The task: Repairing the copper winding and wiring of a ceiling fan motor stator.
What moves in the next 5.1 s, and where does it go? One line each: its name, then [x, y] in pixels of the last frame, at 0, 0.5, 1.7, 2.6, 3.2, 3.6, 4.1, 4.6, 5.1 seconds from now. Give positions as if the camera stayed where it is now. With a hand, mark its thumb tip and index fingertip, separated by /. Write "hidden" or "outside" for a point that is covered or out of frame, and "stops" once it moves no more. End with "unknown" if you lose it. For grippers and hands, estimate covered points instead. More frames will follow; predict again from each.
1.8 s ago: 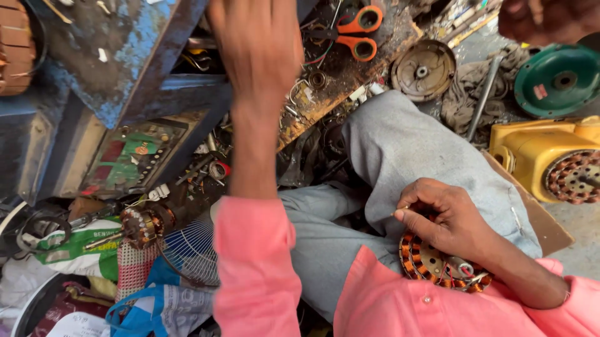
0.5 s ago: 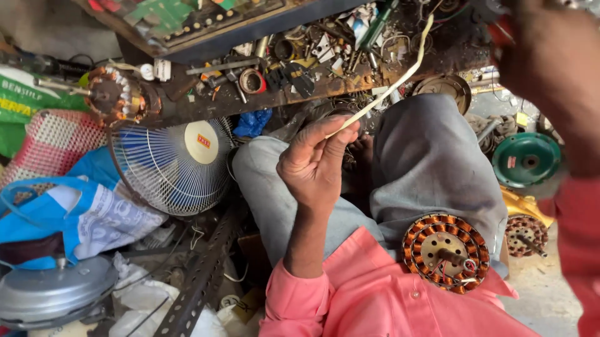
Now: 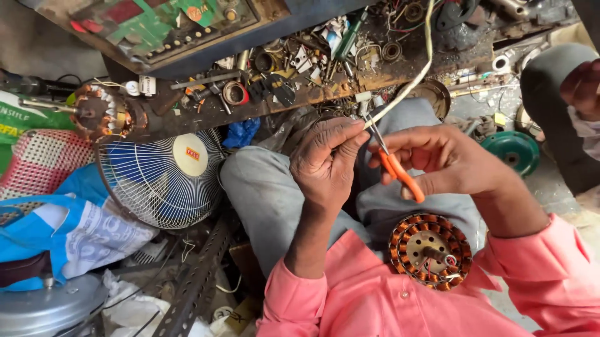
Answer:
orange-handled scissors: [389, 161] [386, 168] [387, 155] [382, 158] [388, 150] [427, 69] [433, 12] [462, 36] hidden
long cream insulation sleeve: [417, 79] [425, 98] [410, 94] [431, 93] [425, 92] [375, 39] [390, 36] [390, 36] hidden
short cream insulation sleeve piece: hidden hidden hidden hidden hidden hidden [316, 17] [393, 160] [470, 301]
left hand: [365, 132]/[357, 124] [368, 142]/[364, 138] [355, 131]/[345, 114] [361, 125]/[362, 119] [362, 119]/[367, 116] [338, 50]/[342, 45] [335, 9]/[328, 8] outside [468, 313]/[467, 298]
right hand: [409, 194]/[379, 147] [395, 205]/[369, 164] [393, 181]/[375, 144] [388, 184]/[370, 153] [395, 174]/[375, 146] [424, 89]/[433, 61] [433, 46]/[437, 44] [440, 151]/[453, 127] [471, 309]/[500, 306]

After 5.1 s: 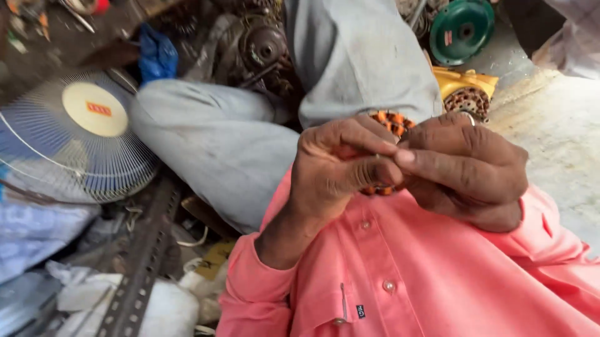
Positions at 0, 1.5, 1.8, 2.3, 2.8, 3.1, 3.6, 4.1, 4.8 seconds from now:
short cream insulation sleeve piece: [386, 156] hidden hidden hidden hidden hidden hidden hidden [373, 180]
copper-wound fan stator with shaft: [386, 140] [373, 170] [374, 168] [374, 164] [377, 165] [380, 165] [378, 164] [382, 167] [386, 166]
left hand: [386, 170]/[384, 155] [358, 201]/[353, 190] [366, 199]/[366, 190] [373, 193]/[371, 186] [369, 189]/[371, 181] [372, 186]/[370, 177] [371, 184]/[369, 180] [370, 185]/[367, 180] [361, 184]/[360, 178]
right hand: [393, 167]/[412, 147] [403, 227]/[392, 212] [386, 197]/[386, 185] [382, 199]/[381, 183] [382, 194]/[382, 187] [387, 187]/[390, 181] [378, 184]/[376, 175] [393, 178]/[385, 167] [382, 178]/[382, 171]

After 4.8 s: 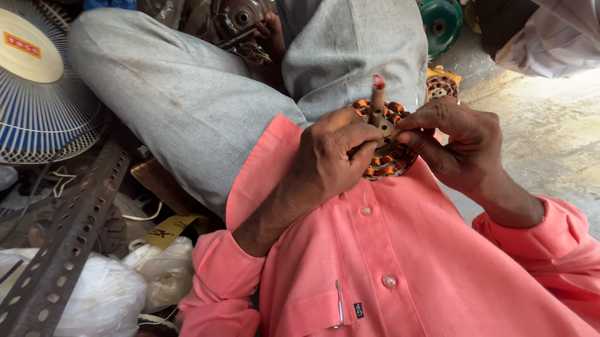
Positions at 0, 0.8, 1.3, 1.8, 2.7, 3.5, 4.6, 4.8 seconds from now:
left hand: [377, 139]/[379, 129] [378, 134]/[363, 116] [370, 135]/[361, 127] [383, 140]/[389, 127] [371, 137]/[362, 103] [380, 140]/[383, 135] [378, 132]/[368, 104] [379, 131]/[370, 102]
right hand: [401, 134]/[404, 124] [396, 138]/[395, 128] [401, 139]/[400, 125] [398, 146]/[401, 134] [392, 143]/[400, 134] [390, 152]/[393, 136] [409, 127]/[408, 120] [399, 137]/[400, 127]

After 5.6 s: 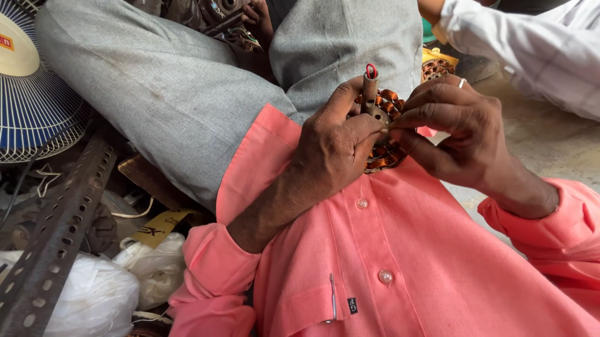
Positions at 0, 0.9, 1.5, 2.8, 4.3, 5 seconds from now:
left hand: [381, 134]/[386, 117] [381, 130]/[384, 117] [372, 141]/[378, 132] [379, 146]/[380, 137] [376, 146]/[375, 137] [365, 147]/[374, 131]
right hand: [396, 136]/[397, 124] [395, 132]/[402, 114] [403, 125]/[407, 111] [398, 153]/[392, 142] [399, 121]/[402, 113] [408, 152]/[373, 139]

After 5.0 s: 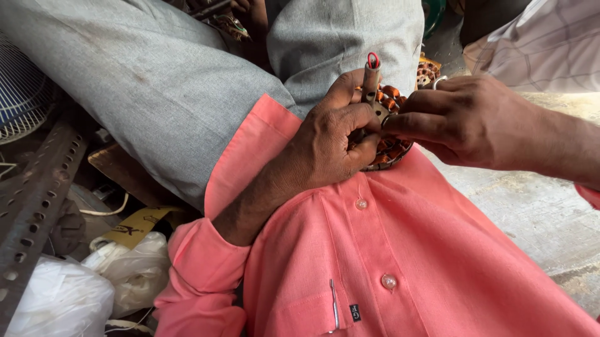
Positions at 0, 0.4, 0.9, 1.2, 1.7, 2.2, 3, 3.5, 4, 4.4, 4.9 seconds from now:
left hand: [371, 136]/[382, 119] [379, 137]/[382, 125] [377, 139]/[378, 128] [376, 139]/[372, 131] [378, 138]/[375, 130] stops
right hand: [413, 142]/[382, 126] [407, 144]/[389, 129] [391, 146]/[391, 131] [406, 135]/[417, 129] [406, 145]/[393, 135] [418, 135]/[395, 123] [412, 130]/[394, 128] [400, 129]/[410, 133] [418, 135]/[390, 129] [397, 141]/[394, 129] [407, 133]/[389, 129]

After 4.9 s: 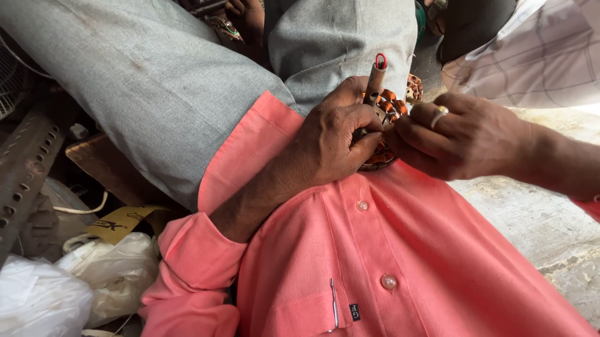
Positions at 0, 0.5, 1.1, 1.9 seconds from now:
short cream insulation sleeve piece: hidden [401, 120] [392, 124] [379, 129]
left hand: [379, 140]/[375, 129] [380, 138]/[378, 127] [380, 137]/[378, 125] [390, 94]/[381, 79]
right hand: [406, 137]/[390, 132] [411, 135]/[403, 127] [396, 140]/[405, 128] [401, 144]/[390, 124]

